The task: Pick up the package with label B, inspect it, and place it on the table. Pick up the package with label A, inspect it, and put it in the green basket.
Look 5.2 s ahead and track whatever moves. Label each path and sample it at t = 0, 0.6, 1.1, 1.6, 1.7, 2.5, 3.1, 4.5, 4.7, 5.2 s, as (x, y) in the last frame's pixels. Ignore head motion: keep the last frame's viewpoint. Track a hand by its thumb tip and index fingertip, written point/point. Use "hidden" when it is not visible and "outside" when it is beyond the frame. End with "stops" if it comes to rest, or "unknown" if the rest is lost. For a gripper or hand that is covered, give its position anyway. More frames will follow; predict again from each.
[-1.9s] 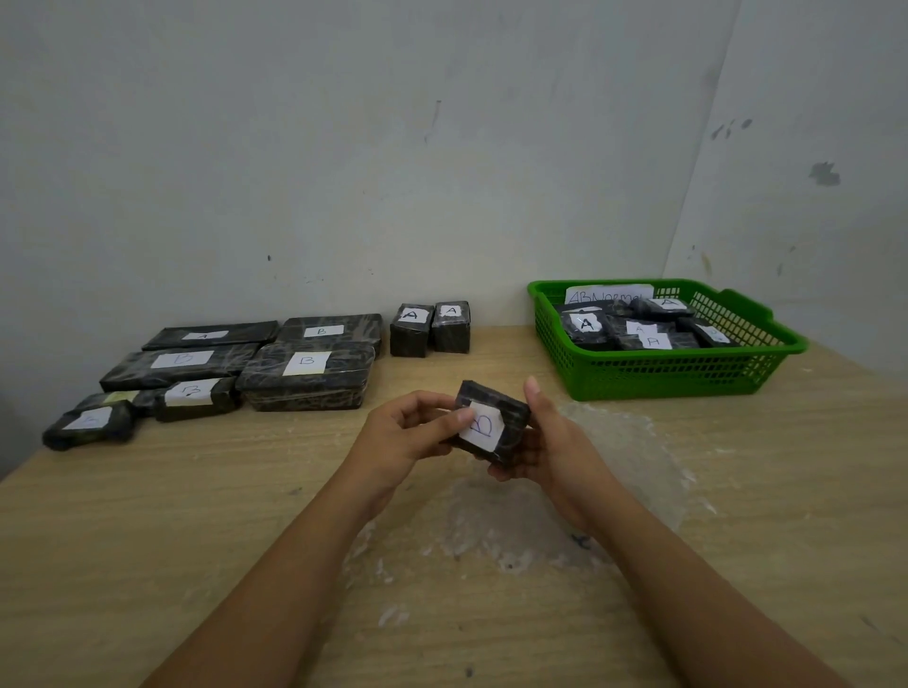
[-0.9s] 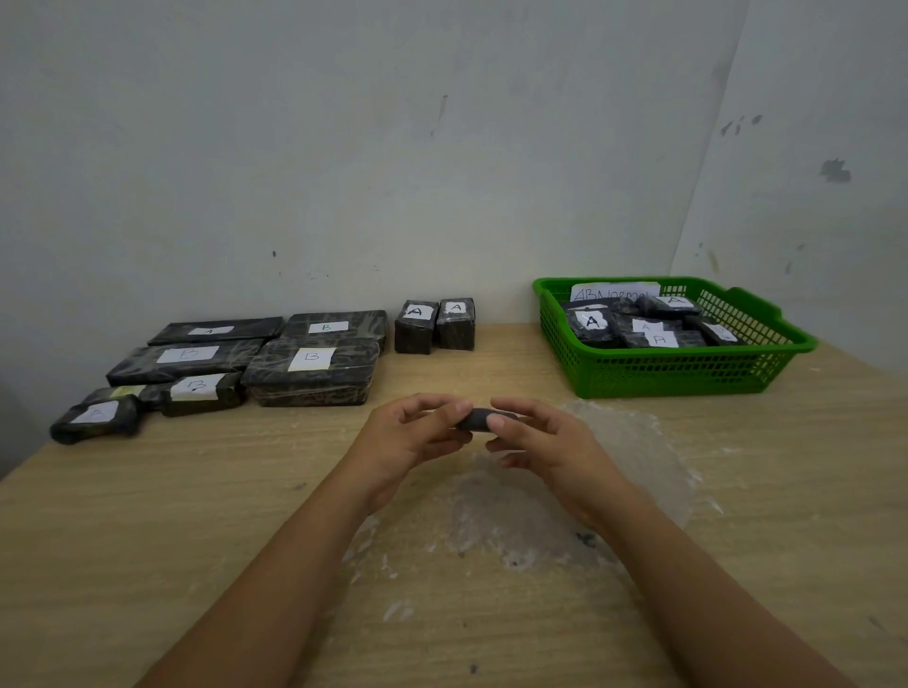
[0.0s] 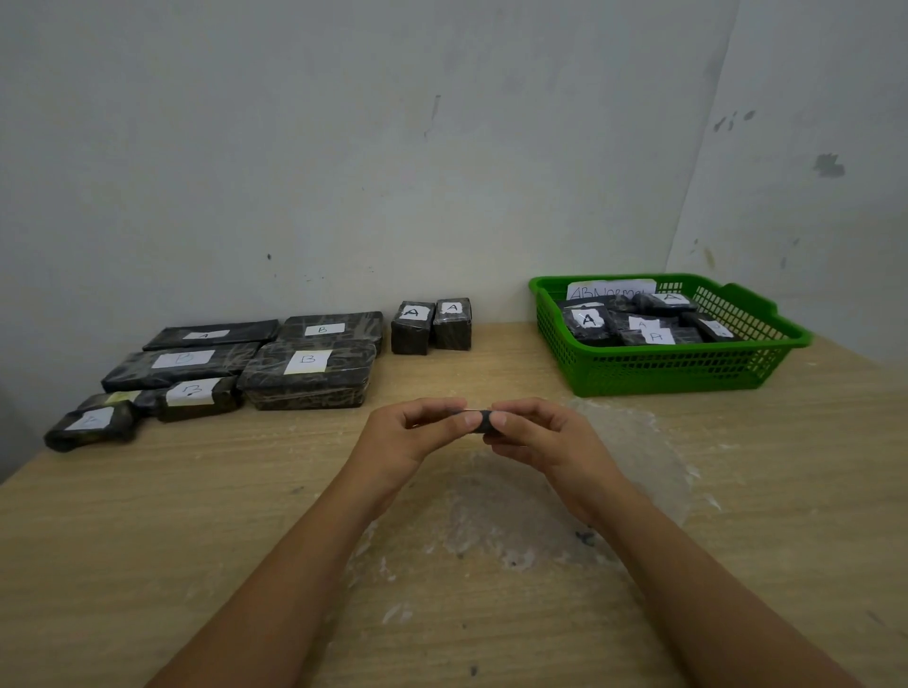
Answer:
small flat black package labeled B: (484, 421) (487, 413) (483, 409) (487, 430) (495, 432) (616, 411) stops
small black box package labeled A: (453, 322) (453, 322) (453, 322) (453, 322) (453, 322) (453, 322) (453, 322) (453, 322) (454, 321) (488, 334)
left hand: (472, 415)/(468, 404) (476, 407)/(472, 399) (449, 402)/(453, 399) (458, 414)/(461, 407) (467, 420)/(470, 409) (498, 464)/(482, 433) (497, 468)/(483, 435) (457, 308)/(451, 291) (461, 306)/(452, 291) (491, 349)/(478, 311)
right hand: (498, 417)/(490, 412) (500, 406)/(493, 407) (483, 433)/(500, 402) (462, 469)/(491, 393) (468, 465)/(497, 396) (597, 427)/(635, 404) (608, 406)/(655, 385) (508, 420)/(490, 402) stops

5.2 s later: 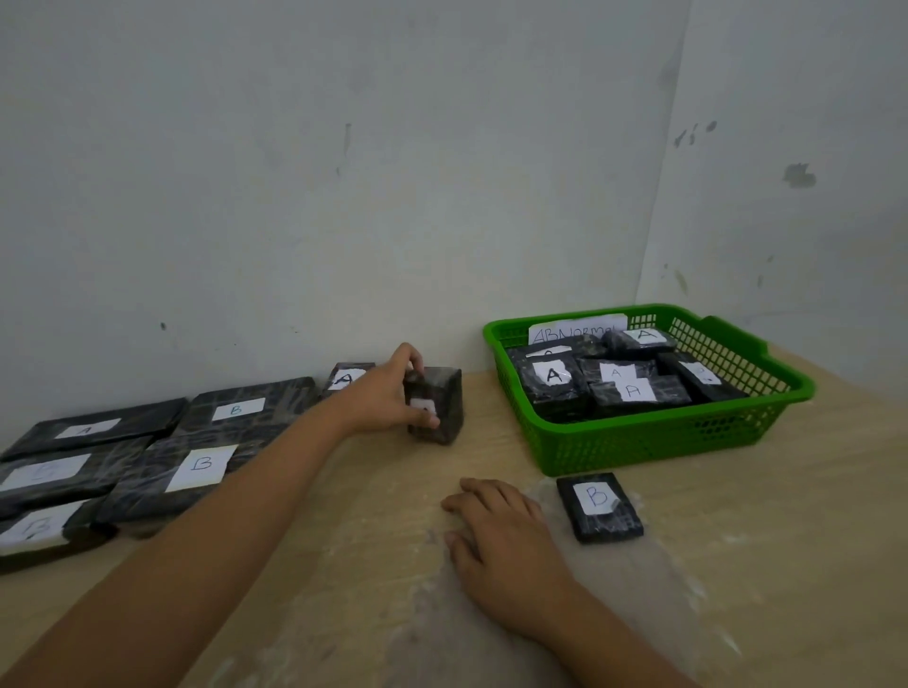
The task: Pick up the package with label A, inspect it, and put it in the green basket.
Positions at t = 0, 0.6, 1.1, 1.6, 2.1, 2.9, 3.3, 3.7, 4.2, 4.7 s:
small black box package labeled A: (434, 404) (421, 449) (406, 542) (420, 535) (417, 537) (428, 563) (425, 561) (424, 549) (426, 544) (428, 542)
left hand: (439, 422)/(422, 374) (433, 443)/(393, 411) (403, 516)/(399, 494) (419, 550)/(404, 486) (408, 537)/(402, 490) (412, 551)/(414, 497) (406, 533)/(412, 497) (405, 536)/(411, 489) stops
right hand: (455, 533)/(440, 502) (467, 520)/(459, 491) (427, 547)/(429, 516) (436, 547)/(435, 507) (431, 544)/(437, 508) (438, 521)/(434, 522) (433, 540)/(428, 517) (434, 539)/(430, 517) (434, 562)/(443, 484) (440, 544)/(445, 486)

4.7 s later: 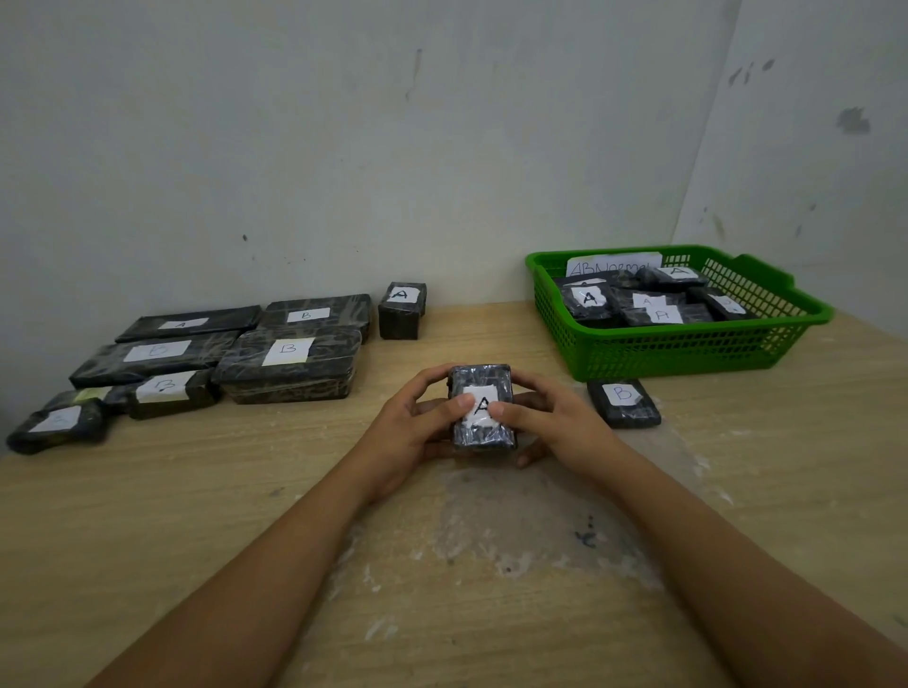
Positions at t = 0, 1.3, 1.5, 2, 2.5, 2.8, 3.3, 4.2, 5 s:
small black box package labeled A: (482, 406) (479, 406) (480, 407) (485, 411) (491, 412) (506, 402) (489, 393) (487, 409) (490, 400)
right hand: (492, 408)/(494, 372) (492, 411)/(482, 379) (483, 410)/(479, 381) (489, 406)/(475, 380) (495, 418)/(479, 387) (500, 414)/(492, 375) (487, 403)/(503, 360) (497, 385)/(504, 384) (496, 398)/(504, 372)

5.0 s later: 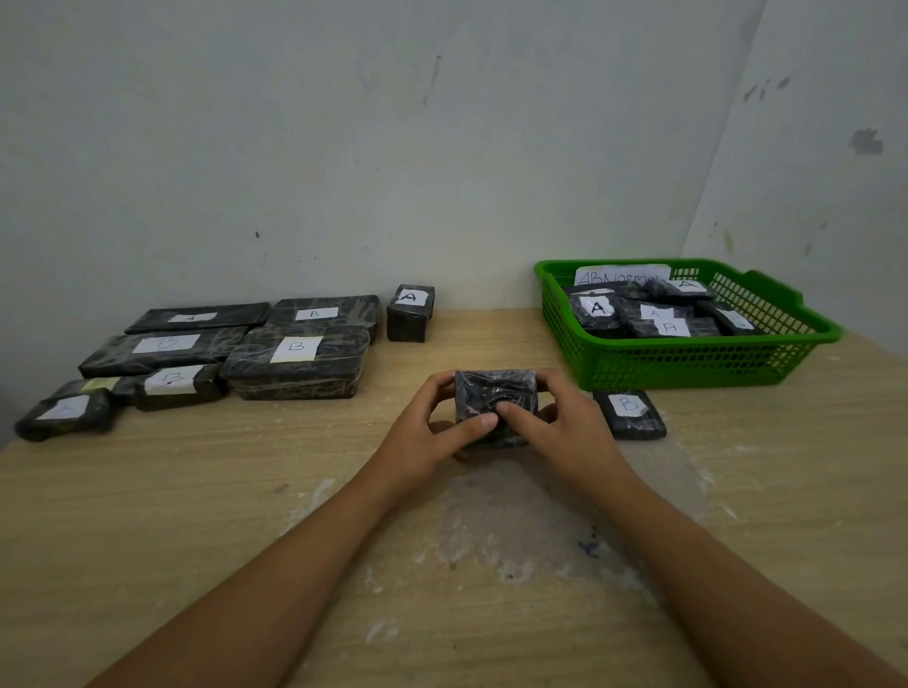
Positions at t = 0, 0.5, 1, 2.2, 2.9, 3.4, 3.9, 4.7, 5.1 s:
left hand: (491, 413)/(474, 374) (485, 403)/(470, 373) (477, 399)/(464, 367) (483, 411)/(470, 374) (481, 399)/(464, 377) (483, 401)/(459, 384) (465, 382)/(464, 392) (482, 392)/(472, 376) (475, 392)/(465, 367)
right hand: (503, 404)/(512, 378) (500, 402)/(507, 377) (492, 411)/(509, 371) (503, 399)/(515, 369) (511, 389)/(509, 365) (514, 383)/(506, 373) (493, 410)/(507, 377) (511, 389)/(507, 379) (507, 393)/(503, 374)

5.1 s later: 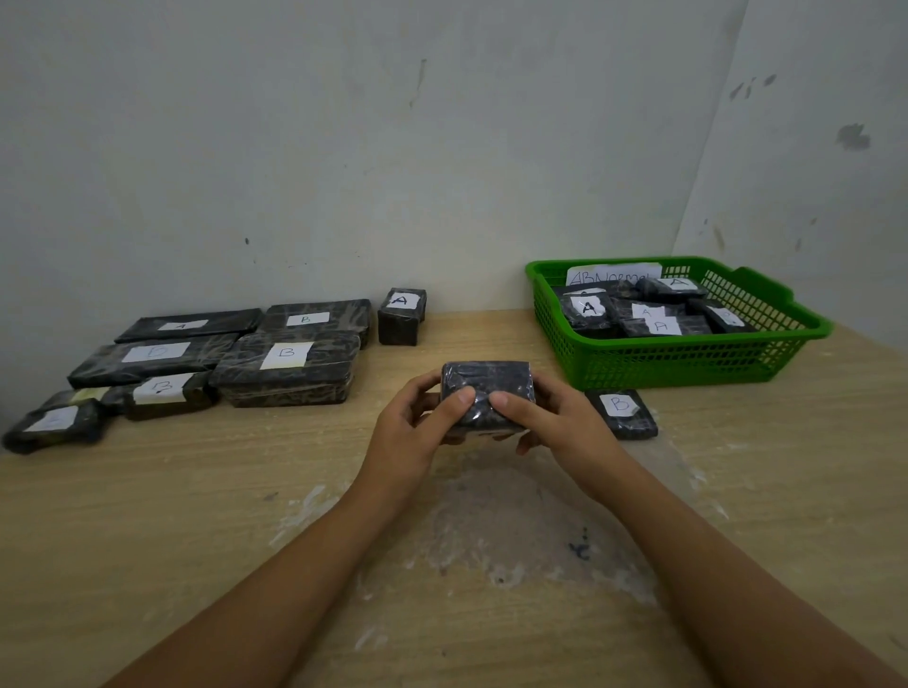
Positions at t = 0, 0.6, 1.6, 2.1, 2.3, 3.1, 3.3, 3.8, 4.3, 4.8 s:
small black box package labeled A: (487, 396) (483, 393) (489, 413) (486, 415) (470, 408) (488, 401) (477, 416) stops
left hand: (463, 395)/(454, 370) (460, 394)/(459, 375) (471, 403)/(462, 384) (456, 391)/(459, 400) (440, 371)/(455, 395) (467, 391)/(456, 376) (468, 412)/(459, 386) (469, 412)/(466, 382) (469, 407)/(470, 384) (470, 418)/(468, 379)
right hand: (496, 396)/(492, 377) (490, 401)/(494, 374) (500, 392)/(502, 386) (495, 393)/(501, 381) (477, 440)/(490, 369) (480, 434)/(492, 356) (469, 447)/(471, 368) (477, 405)/(476, 387) (485, 422)/(492, 370) (491, 394)/(492, 387)

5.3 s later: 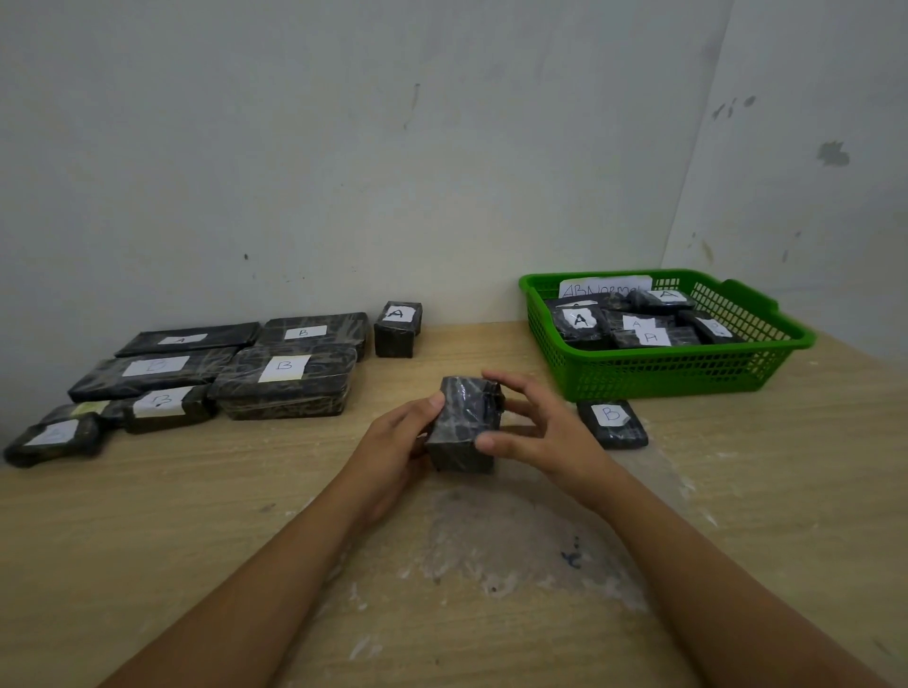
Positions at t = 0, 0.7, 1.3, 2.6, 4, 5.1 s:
small black box package labeled A: (464, 423) (463, 433) (465, 422) (483, 423) (513, 390) (593, 343)
left hand: (442, 396)/(458, 401) (457, 403)/(454, 395) (463, 412)/(463, 397) (446, 403)/(461, 402) (477, 373)/(480, 361) (521, 389)/(495, 371)
right hand: (475, 437)/(481, 373) (468, 450)/(472, 397) (475, 424)/(476, 401) (517, 404)/(497, 389) (531, 402)/(531, 342) (608, 349)/(593, 324)

